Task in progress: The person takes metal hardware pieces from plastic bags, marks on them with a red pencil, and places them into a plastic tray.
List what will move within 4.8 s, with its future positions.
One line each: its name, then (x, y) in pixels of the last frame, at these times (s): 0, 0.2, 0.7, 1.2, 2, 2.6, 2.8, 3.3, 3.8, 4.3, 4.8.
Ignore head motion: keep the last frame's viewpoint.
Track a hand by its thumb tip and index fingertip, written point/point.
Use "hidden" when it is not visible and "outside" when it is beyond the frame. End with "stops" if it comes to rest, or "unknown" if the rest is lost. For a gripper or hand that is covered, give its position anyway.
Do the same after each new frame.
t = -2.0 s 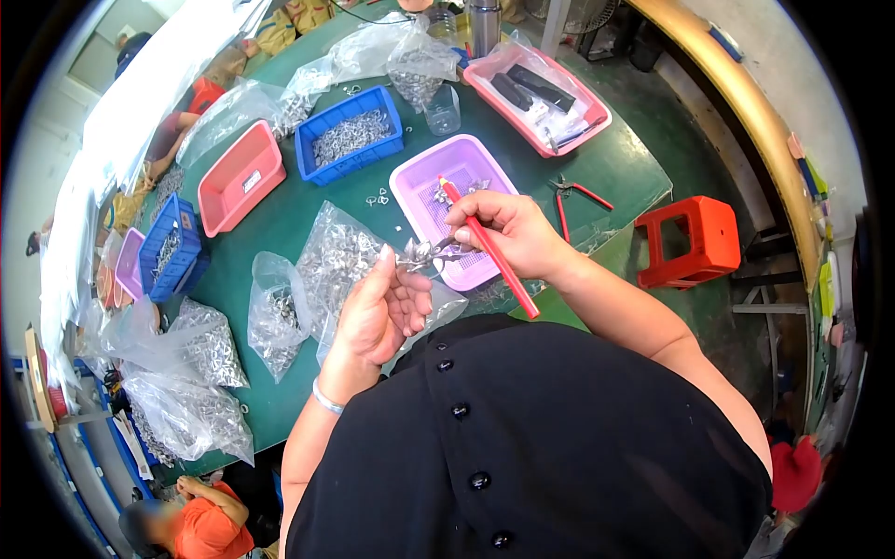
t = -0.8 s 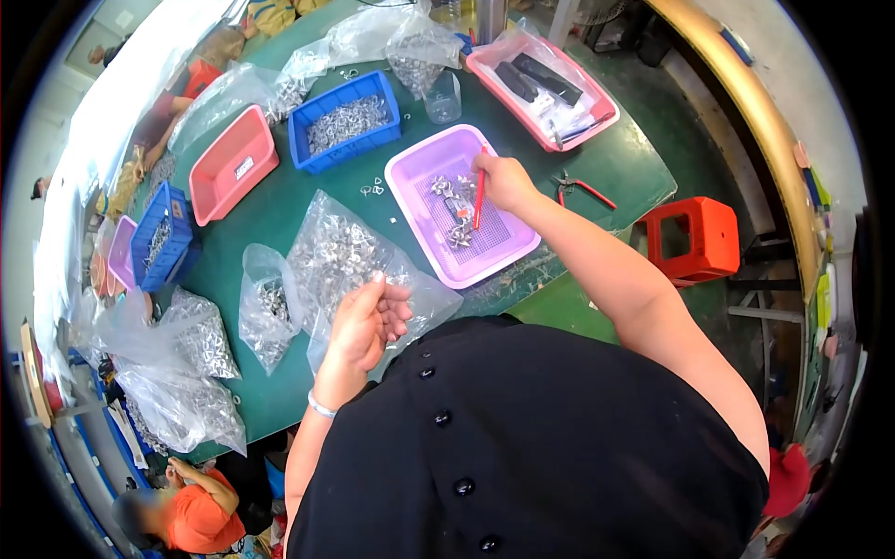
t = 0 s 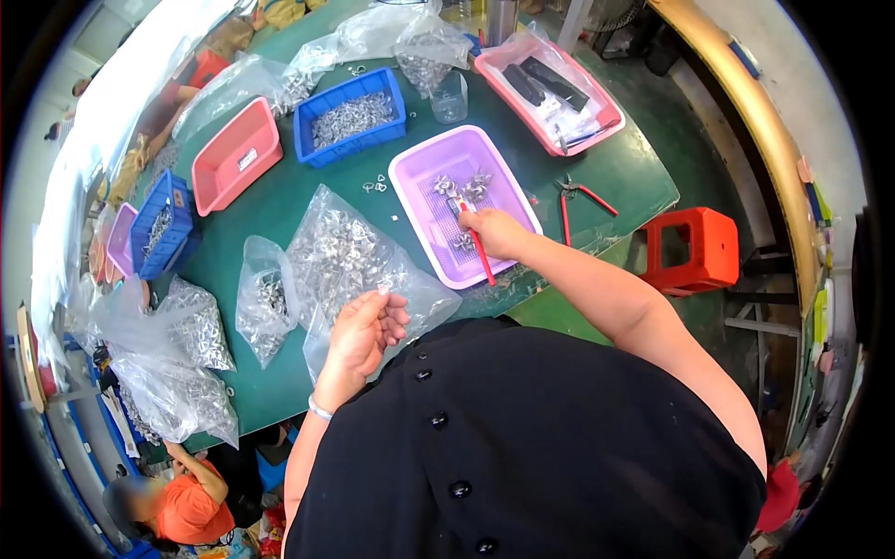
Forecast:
red pencil: (477, 245) (482, 247) (480, 242) (479, 262) (446, 295) (456, 317) (457, 319) (451, 319) (448, 315) stops
silver metal flower ornament: (464, 242) (464, 242) (464, 242) (398, 261) (381, 273) stops
left hand: (380, 289)/(399, 303) (383, 291)/(401, 304) (378, 303)/(395, 309) (352, 288)/(391, 294) (327, 303)/(354, 322) (314, 316)/(343, 322) (316, 321)/(344, 326) (320, 316)/(340, 331) (322, 311)/(344, 327) (319, 309)/(345, 297) (319, 305)/(341, 311)
right hand: (476, 234)/(468, 228) (479, 236)/(471, 230) (470, 235)/(464, 227) (426, 266)/(435, 235) (408, 296)/(408, 270) (412, 312)/(408, 291) (411, 314)/(410, 291) (407, 311)/(404, 289) (400, 305)/(403, 286) (401, 295)/(402, 276) (402, 295)/(404, 277)

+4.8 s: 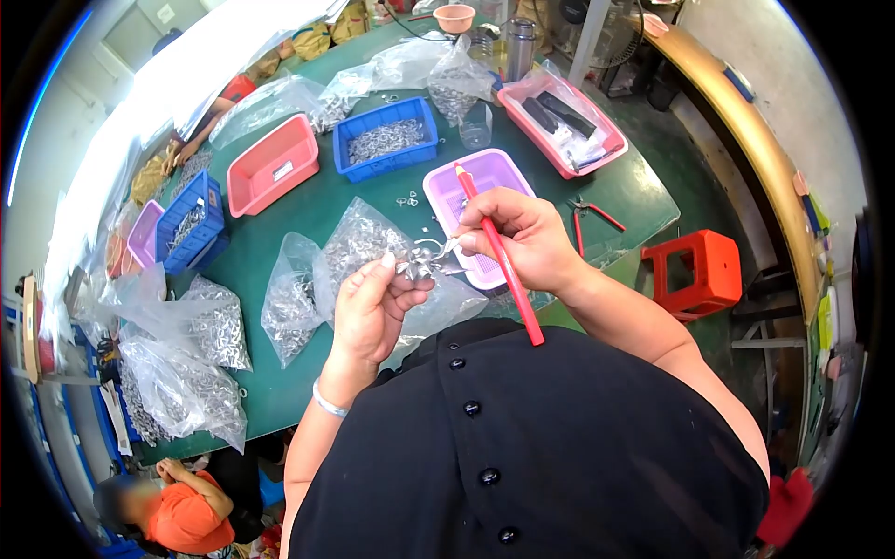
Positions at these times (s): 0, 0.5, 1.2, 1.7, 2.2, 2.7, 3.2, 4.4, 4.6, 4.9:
red pencil: (498, 253) (502, 252) (503, 249) (494, 246) (509, 228) (503, 236) (495, 232) stops
silver metal flower ornament: (424, 260) (428, 264) (433, 262) (427, 261) (414, 261) (415, 260) (414, 261) (413, 249) stops
right hand: (464, 240)/(467, 225) (469, 238)/(469, 221) (469, 236)/(468, 220) (461, 234)/(456, 222) (463, 225)/(462, 214) (452, 243)/(455, 224) (448, 238)/(450, 221) (448, 233)/(450, 213) unknown

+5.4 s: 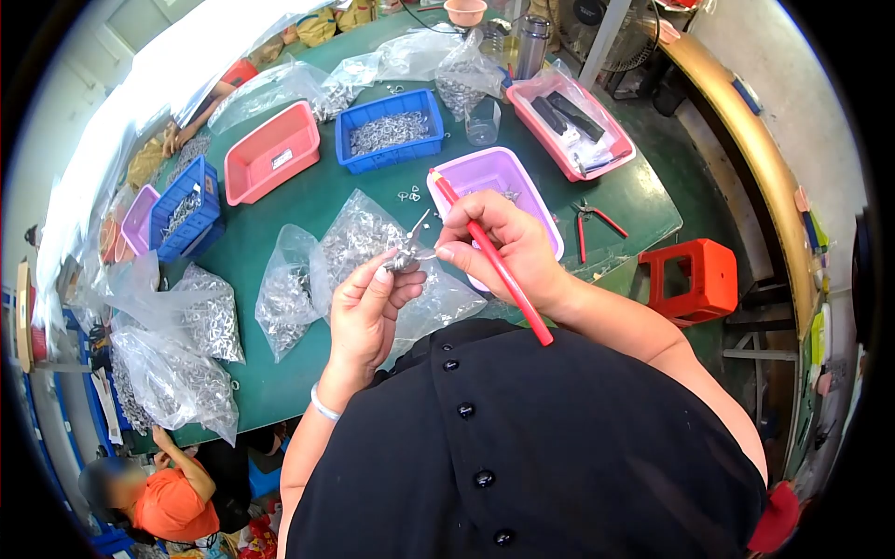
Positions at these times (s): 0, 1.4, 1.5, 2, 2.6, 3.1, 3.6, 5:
red pencil: (492, 256) (483, 254) (482, 257) (482, 265) (487, 274) (481, 255) (416, 261) (282, 283)
silver metal flower ornament: (407, 256) (404, 254) (404, 256) (405, 263) (412, 267) (414, 265) (388, 275) hidden
left hand: (383, 271)/(397, 249) (378, 277)/(378, 248) (377, 277)/(379, 249) (380, 279)/(388, 254) (386, 277)/(400, 258) (390, 275)/(405, 257) (368, 282)/(380, 270) (283, 313)/(281, 312)
right hand: (448, 252)/(451, 227) (447, 243)/(446, 221) (447, 245)/(446, 221) (448, 257)/(448, 226) (454, 267)/(454, 233) (454, 264)/(457, 217) (397, 257)/(391, 237) (282, 274)/(275, 265)

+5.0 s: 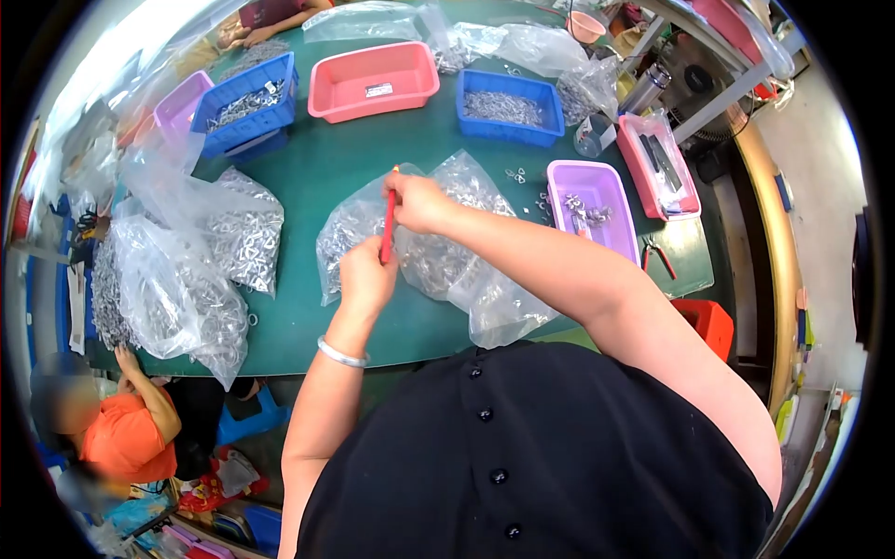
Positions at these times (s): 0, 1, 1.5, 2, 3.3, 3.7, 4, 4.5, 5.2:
red pencil: (390, 217) (566, 298) (577, 262) (589, 263) (686, 284) (679, 281) (679, 276) (680, 270) (671, 274)
silver metal flower ornament: hidden hidden hidden hidden (646, 298) (636, 293) (633, 285) (628, 268) (620, 254)
large clear bag of metal pieces: (459, 252) (459, 252) (466, 240) (474, 239) (495, 205) stops
small clear bag of metal pieces: (354, 235) (381, 213) (374, 223) stops
left hand: (392, 250)/(387, 248) (392, 230)/(381, 208) (532, 299)/(534, 282) (535, 278)/(534, 265) (646, 294)/(632, 261) (641, 297)/(622, 255) (636, 310)/(619, 242) (618, 286)/(608, 226) (604, 268)/(598, 223)
right hand: (395, 206)/(388, 193) (566, 305)/(566, 290) (572, 256)/(576, 255) (583, 264)/(587, 260) (672, 277)/(667, 279) (661, 272)/(657, 276) (659, 266)/(656, 272) (661, 255)/(656, 261) (652, 262)/(650, 260)

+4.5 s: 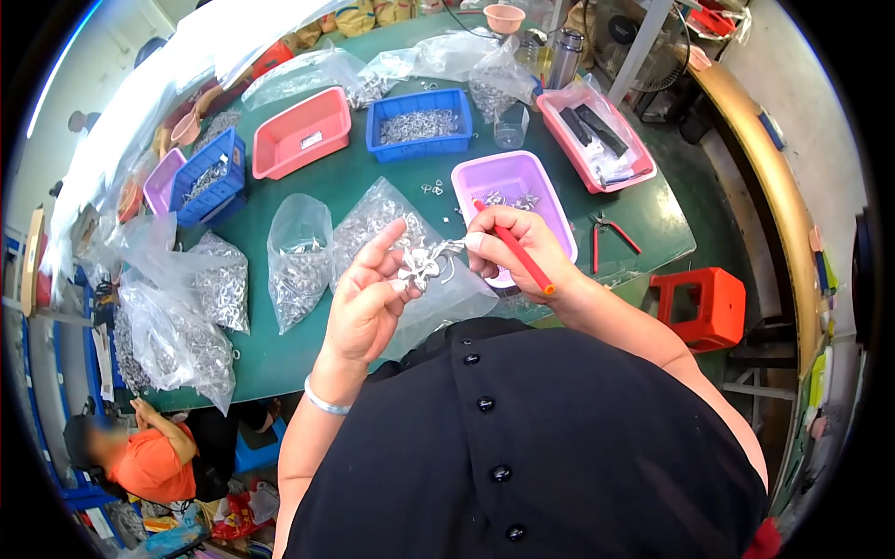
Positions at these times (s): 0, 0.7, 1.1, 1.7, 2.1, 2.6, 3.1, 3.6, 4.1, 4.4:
red pencil: (513, 247) (495, 255) (489, 254) (487, 252) (488, 252) (490, 255) (494, 256) (497, 257) stops
silver metal flower ornament: (425, 261) (414, 249) (406, 246) (407, 246) (406, 248) (409, 248) (413, 256) (415, 261) (419, 257) (419, 248)
left hand: (404, 283)/(402, 225) (400, 267)/(386, 226) (395, 267)/(382, 237) (376, 265)/(377, 255) (373, 267)/(371, 263) (377, 268)/(374, 264) (385, 277)/(379, 277) (390, 281)/(387, 286) (392, 278)/(387, 279) (405, 271)/(387, 260)
right hand: (472, 237)/(472, 245) (458, 247)/(458, 247) (456, 253)/(458, 246) (456, 252)/(455, 241) (456, 252)/(455, 241) (458, 251)/(457, 242) (462, 255)/(461, 245) stops

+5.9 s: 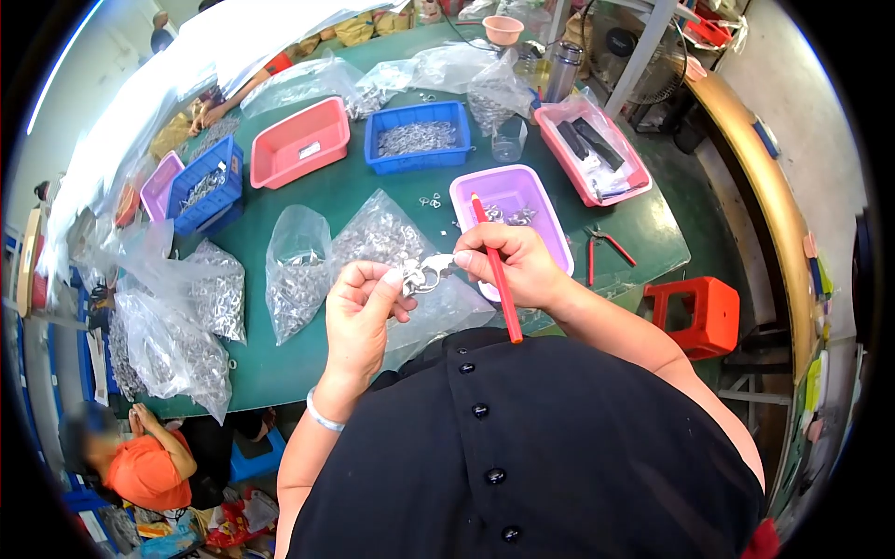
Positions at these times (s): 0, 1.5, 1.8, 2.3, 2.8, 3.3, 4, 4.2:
red pencil: (496, 267) (448, 302) (439, 308) (463, 254) (484, 254) (524, 273) (546, 275) (545, 272)
silver metal flower ornament: hidden hidden hidden hidden hidden (461, 318) (474, 282) (468, 278)
large clear bag of metal pieces: (380, 240) (380, 240) (383, 252) (397, 242) (405, 239) (420, 247) stops
left hand: (393, 274)/(392, 274) (405, 343)/(407, 328) (419, 322)/(423, 317) (417, 280)/(415, 263) (425, 274)/(417, 258) (442, 306)/(457, 311) (458, 291)/(472, 282) (450, 289)/(463, 278)
right hand: (460, 261)/(459, 260) (453, 324)/(443, 296) (443, 327)/(436, 301) (452, 259)/(458, 251) (470, 260)/(477, 248) (494, 272)/(494, 268) (514, 267)/(507, 263) (510, 265)/(504, 258)

